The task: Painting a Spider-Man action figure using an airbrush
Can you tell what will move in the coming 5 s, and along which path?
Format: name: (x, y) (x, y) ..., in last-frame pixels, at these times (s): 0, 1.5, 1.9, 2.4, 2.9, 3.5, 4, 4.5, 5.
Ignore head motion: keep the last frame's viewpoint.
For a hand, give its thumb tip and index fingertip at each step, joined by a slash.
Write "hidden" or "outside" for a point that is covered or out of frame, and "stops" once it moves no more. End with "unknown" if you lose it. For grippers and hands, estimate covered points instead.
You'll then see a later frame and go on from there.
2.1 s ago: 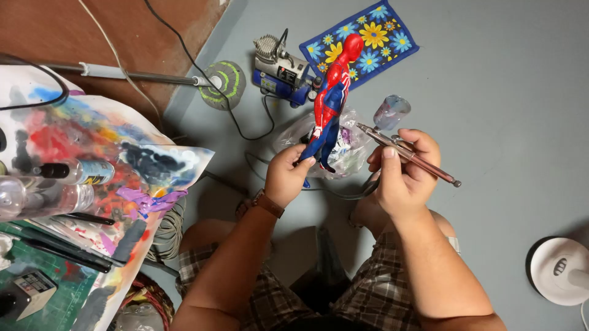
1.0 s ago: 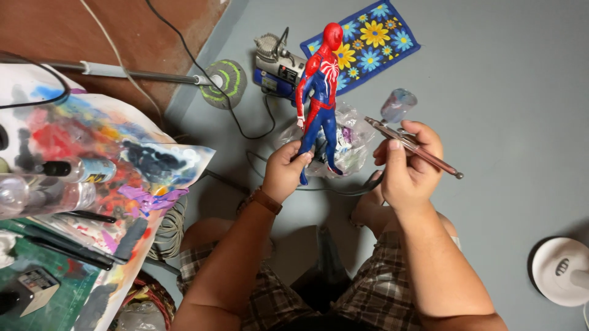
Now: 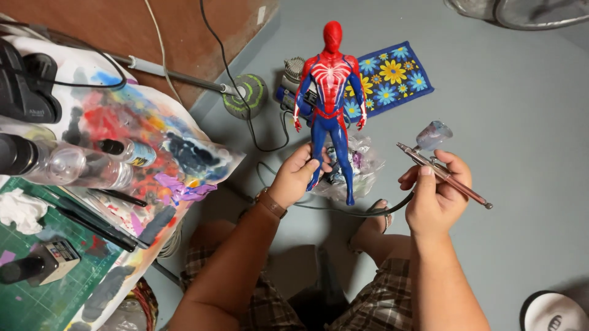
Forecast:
red and blue Spider-Man action figure: (329, 109) (329, 112) (340, 114) (345, 111) (344, 112) (335, 121) (322, 119) (318, 117) (322, 118)
metal airbrush with paint cup: (439, 173) (428, 173) (436, 172) (427, 169) (432, 169) (471, 193) (475, 202) (469, 210) (478, 209)
left hand: (317, 161)/(325, 151) (324, 168)/(332, 153) (321, 159)/(327, 154) (316, 159)/(314, 149) (314, 159)/(310, 143) (315, 160)/(321, 155) (313, 159)/(320, 152) (316, 161)/(317, 154) (314, 152)/(318, 148)
right hand: (427, 168)/(438, 155) (415, 168)/(426, 155) (423, 166)/(435, 153) (417, 166)/(428, 154) (423, 165)/(434, 155) (458, 183)/(474, 173) (461, 193)/(477, 182) (448, 201)/(471, 187) (463, 200)/(484, 189)

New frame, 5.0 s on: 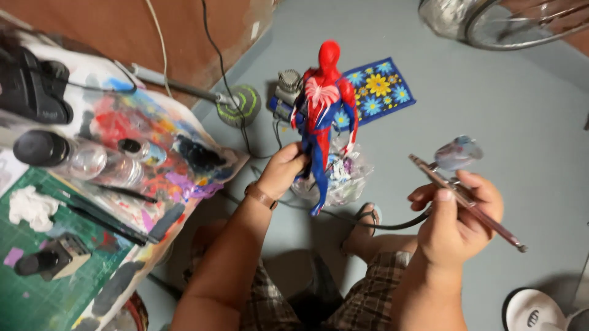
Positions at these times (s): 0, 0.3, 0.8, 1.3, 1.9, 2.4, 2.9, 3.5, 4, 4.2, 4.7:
red and blue Spider-Man action figure: (318, 123) (315, 117) (329, 132) (341, 145) (352, 154) (354, 154) (361, 162) (363, 161) (364, 165) stops
metal airbrush with paint cup: (460, 198) (467, 193) (457, 194) (466, 204) (471, 200) (467, 187) (471, 187) (465, 182) (461, 178) (458, 175) (456, 175)
left hand: (311, 155)/(314, 151) (308, 151)/(311, 149) (312, 159)/(315, 149) (318, 167)/(317, 162) (323, 170)/(323, 159) (324, 180)/(328, 175) (331, 193)/(334, 185) (333, 199)/(331, 194) stops
right hand: (447, 190)/(465, 180) (455, 188)/(474, 180) (444, 187)/(460, 177) (452, 195)/(467, 186) (455, 191)/(470, 182) (454, 178)/(469, 168) (458, 177)/(471, 168) (452, 174)/(465, 165) (448, 169)/(459, 161) stops

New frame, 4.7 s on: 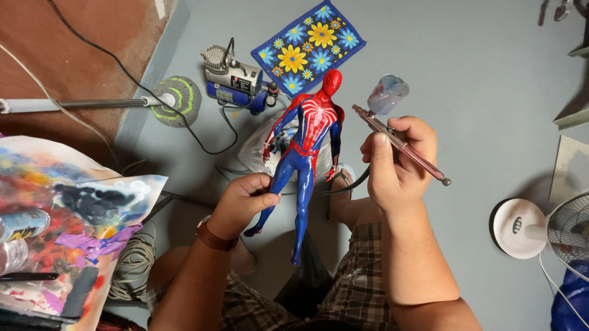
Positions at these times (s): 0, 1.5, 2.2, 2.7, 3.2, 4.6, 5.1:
red and blue Spider-Man action figure: (306, 146) (304, 147) (301, 147) (302, 145) (301, 142) (295, 140) (296, 140)
metal airbrush with paint cup: (397, 141) (399, 139) (409, 136) (394, 141) (398, 136) (389, 134) (390, 133)
left hand: (282, 197)/(279, 192) (278, 197)/(274, 194) (275, 194)/(273, 194) (275, 198)/(272, 191) (282, 190)/(269, 179) (274, 178)/(260, 172) (274, 178)/(260, 172)
right hand: (383, 135)/(392, 124) (383, 133)/(395, 124) (393, 130)/(406, 120) (379, 135)/(392, 126) (384, 130)/(395, 121) (376, 129)/(386, 120) (379, 127)/(390, 119)

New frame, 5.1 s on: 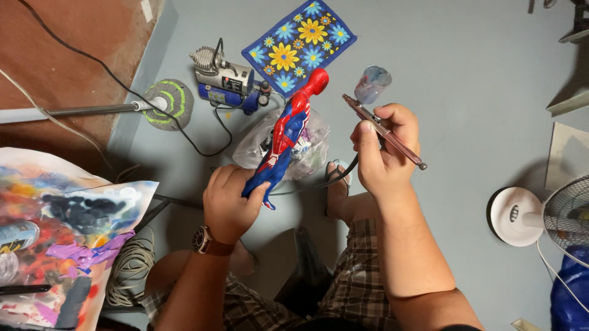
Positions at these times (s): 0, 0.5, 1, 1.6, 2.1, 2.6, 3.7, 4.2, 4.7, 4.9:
metal airbrush with paint cup: (380, 129) (378, 129) (368, 133) (365, 134) (394, 135) (392, 135) (386, 138) stops
left hand: (267, 179)/(253, 173) (267, 179)/(253, 173) (266, 180)/(253, 173) (265, 180)/(253, 173) (263, 177)/(253, 166) (267, 181)/(256, 168) (266, 182)/(258, 172) (265, 183)/(259, 173) (266, 189)/(265, 183) (264, 188)/(263, 186)
right hand: (368, 123)/(379, 115) (366, 124)/(376, 114) (357, 127)/(366, 118) (353, 127)/(361, 118) (380, 129)/(387, 116) (376, 131)/(389, 121) (372, 132)/(381, 124) stops

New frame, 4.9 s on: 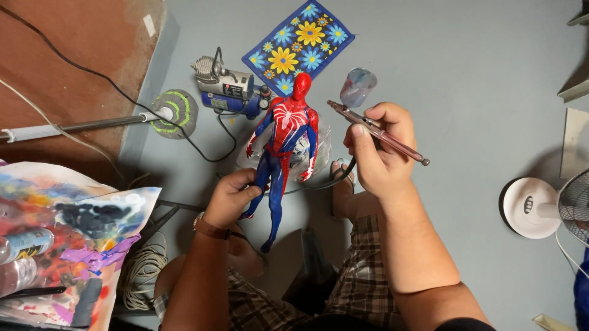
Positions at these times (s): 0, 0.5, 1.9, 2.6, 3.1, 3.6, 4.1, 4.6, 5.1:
red and blue Spider-Man action figure: (281, 148) (281, 149) (282, 151) (278, 138) (278, 139) (256, 134) (261, 135) stops
metal airbrush with paint cup: (375, 130) (365, 136) (382, 129) (387, 122) (391, 125) (397, 138) (389, 145) stops
left hand: (264, 188)/(263, 186) (262, 190)/(262, 187) (264, 190)/(261, 191) (261, 177)/(252, 168) (255, 171)/(244, 163) (231, 157)/(223, 151) (230, 158)/(225, 150) (232, 160)/(226, 150) (232, 162)/(225, 152)
right hand: (359, 126)/(370, 117) (351, 132)/(360, 122) (367, 126)/(377, 115) (370, 120)/(382, 114) (375, 121)/(384, 105) (377, 137)/(382, 117) (370, 141)/(379, 128) (371, 143)/(380, 130) (372, 138)/(382, 127)

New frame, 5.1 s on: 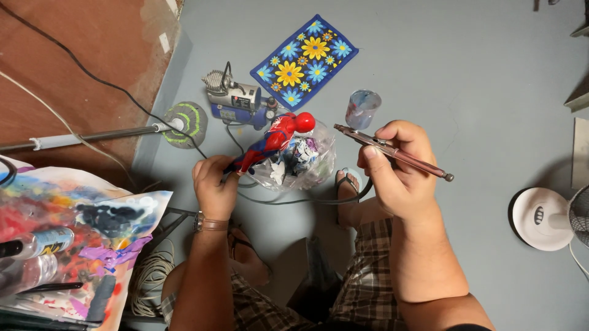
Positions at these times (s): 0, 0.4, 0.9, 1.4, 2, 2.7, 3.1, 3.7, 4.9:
red and blue Spider-Man action figure: (269, 144) (267, 143) (265, 140) (265, 140) (266, 140) (264, 137) (253, 140) (273, 157) (275, 157)
metal airbrush with paint cup: (388, 150) (393, 152) (391, 146) (390, 142) (375, 144) (380, 136) (400, 142) (384, 147) (370, 148)
left hand: (240, 170)/(233, 160) (233, 163)/(227, 160) (221, 159)/(220, 160) (217, 160)/(219, 159) (221, 158)/(219, 160) (224, 159)/(221, 159) (239, 163)/(231, 156) (256, 173)/(256, 163) (256, 174)/(257, 164)
right hand: (371, 145)/(379, 135) (373, 151)/(375, 134) (373, 146)/(378, 131) (373, 142)/(377, 128) (358, 143)/(362, 131) (365, 138)/(370, 131) (382, 143)/(394, 122) (368, 148)/(369, 129) (354, 149)/(359, 135)

